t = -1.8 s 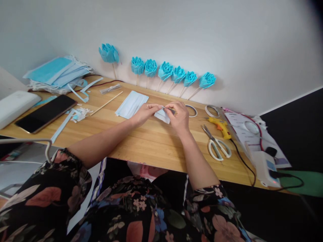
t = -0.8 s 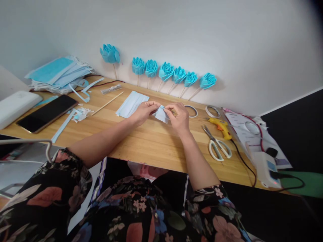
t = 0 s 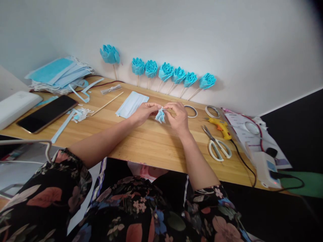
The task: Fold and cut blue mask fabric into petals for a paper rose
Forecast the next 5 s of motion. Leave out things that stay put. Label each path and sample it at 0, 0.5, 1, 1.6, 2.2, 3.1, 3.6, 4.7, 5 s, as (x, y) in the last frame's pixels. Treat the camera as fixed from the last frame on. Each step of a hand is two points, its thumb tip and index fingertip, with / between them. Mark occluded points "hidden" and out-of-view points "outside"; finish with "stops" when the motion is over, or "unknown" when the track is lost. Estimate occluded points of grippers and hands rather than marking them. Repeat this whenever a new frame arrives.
small light-blue mask fabric piece: (160, 116) (173, 111) (162, 117) (162, 117) (163, 111) (166, 113) (163, 107) (158, 110) (159, 110)
left hand: (164, 106)/(159, 111) (158, 103)/(155, 108) (162, 108)/(159, 110) (165, 107)/(161, 111) (161, 107)/(158, 106) (160, 110)/(158, 110) (161, 105)/(159, 105) (162, 106)/(161, 106) (163, 107)/(162, 107)
right hand: (164, 110)/(162, 110) (182, 103)/(180, 103) (163, 112)/(161, 103) (164, 110)/(163, 102) (168, 111)/(166, 99) (166, 110)/(166, 100) (167, 106)/(166, 104) stops

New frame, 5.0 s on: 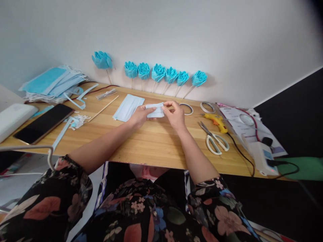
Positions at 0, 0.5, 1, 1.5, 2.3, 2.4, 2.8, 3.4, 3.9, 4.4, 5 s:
small light-blue mask fabric piece: (155, 110) (156, 111) (156, 111) (156, 109) (156, 110) (156, 110) (158, 108) stops
right hand: (163, 107)/(163, 105) (164, 107)/(164, 105) (164, 107)/(164, 105) (163, 107)/(163, 108) (164, 106)/(164, 106) (164, 106)/(163, 107) (168, 104)/(167, 105) (171, 102)/(172, 103) (171, 103)/(173, 105) (167, 103)/(169, 105) (167, 103)/(169, 105)

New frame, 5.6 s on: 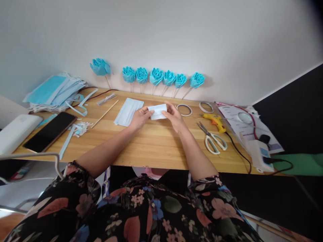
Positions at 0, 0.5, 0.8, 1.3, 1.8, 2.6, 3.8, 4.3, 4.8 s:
small light-blue mask fabric piece: (157, 112) (160, 115) (161, 117) (158, 116) (156, 117) (154, 111) (155, 119) (154, 119) (156, 114)
left hand: (156, 110)/(155, 109) (159, 120)/(160, 109) (157, 120)/(159, 110) (157, 114)/(156, 113) (156, 113)/(156, 108) (155, 111)/(152, 111) (154, 110)/(157, 107) (155, 110)/(155, 104) (151, 105)/(153, 103)
right hand: (161, 111)/(163, 102) (161, 115)/(157, 112) (159, 118)/(155, 109) (163, 114)/(160, 103) (158, 115)/(159, 115) (159, 113)/(159, 111) (156, 117)/(162, 124) (155, 117)/(161, 124) (161, 110)/(162, 120)

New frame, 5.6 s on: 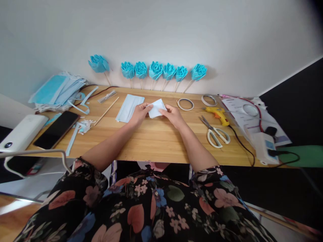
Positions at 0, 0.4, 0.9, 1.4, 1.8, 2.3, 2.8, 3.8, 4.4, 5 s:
small light-blue mask fabric piece: (157, 108) (159, 110) (155, 109) (156, 110) (156, 110) (158, 114) (155, 110) (157, 114) stops
left hand: (155, 104)/(153, 108) (158, 111)/(156, 112) (155, 107)/(156, 108) (159, 108)/(157, 108) (160, 111)/(157, 109) (161, 113)/(157, 115) (156, 108)/(153, 110) (158, 111)/(155, 113) (156, 106)/(153, 112) (159, 112)/(155, 112)
right hand: (160, 109)/(161, 112) (160, 108)/(161, 109) (159, 110)/(160, 103) (159, 109)/(163, 111) (159, 109)/(163, 111) (159, 110)/(161, 100) (160, 109)/(160, 101) (161, 108)/(163, 109) stops

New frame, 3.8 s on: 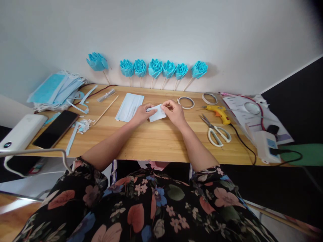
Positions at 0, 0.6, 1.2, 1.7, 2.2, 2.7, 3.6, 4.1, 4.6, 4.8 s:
left hand: (158, 110)/(155, 111) (156, 105)/(153, 111) (159, 110)/(155, 111) (155, 107)/(152, 107) (155, 110)/(153, 110) (156, 107)/(154, 106) (158, 107)/(156, 107) (157, 106)/(154, 106) (153, 109)/(156, 109) (151, 103)/(156, 103)
right hand: (161, 106)/(163, 108) (161, 107)/(162, 109) (160, 107)/(161, 108) (161, 109)/(158, 103) (159, 111)/(157, 104) (160, 108)/(160, 109) (159, 110)/(160, 111) (159, 108)/(159, 107) (160, 107)/(159, 108) (159, 109)/(159, 110)

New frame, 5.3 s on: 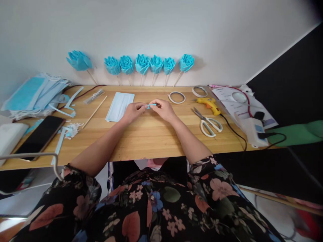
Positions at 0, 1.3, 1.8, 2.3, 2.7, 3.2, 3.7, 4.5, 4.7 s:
left hand: (148, 107)/(147, 111) (147, 103)/(143, 109) (145, 102)/(141, 109) (146, 103)/(141, 109) (146, 103)/(142, 110) (146, 103)/(142, 110) (145, 103)/(140, 110) (147, 105)/(144, 110) (147, 105)/(144, 110)

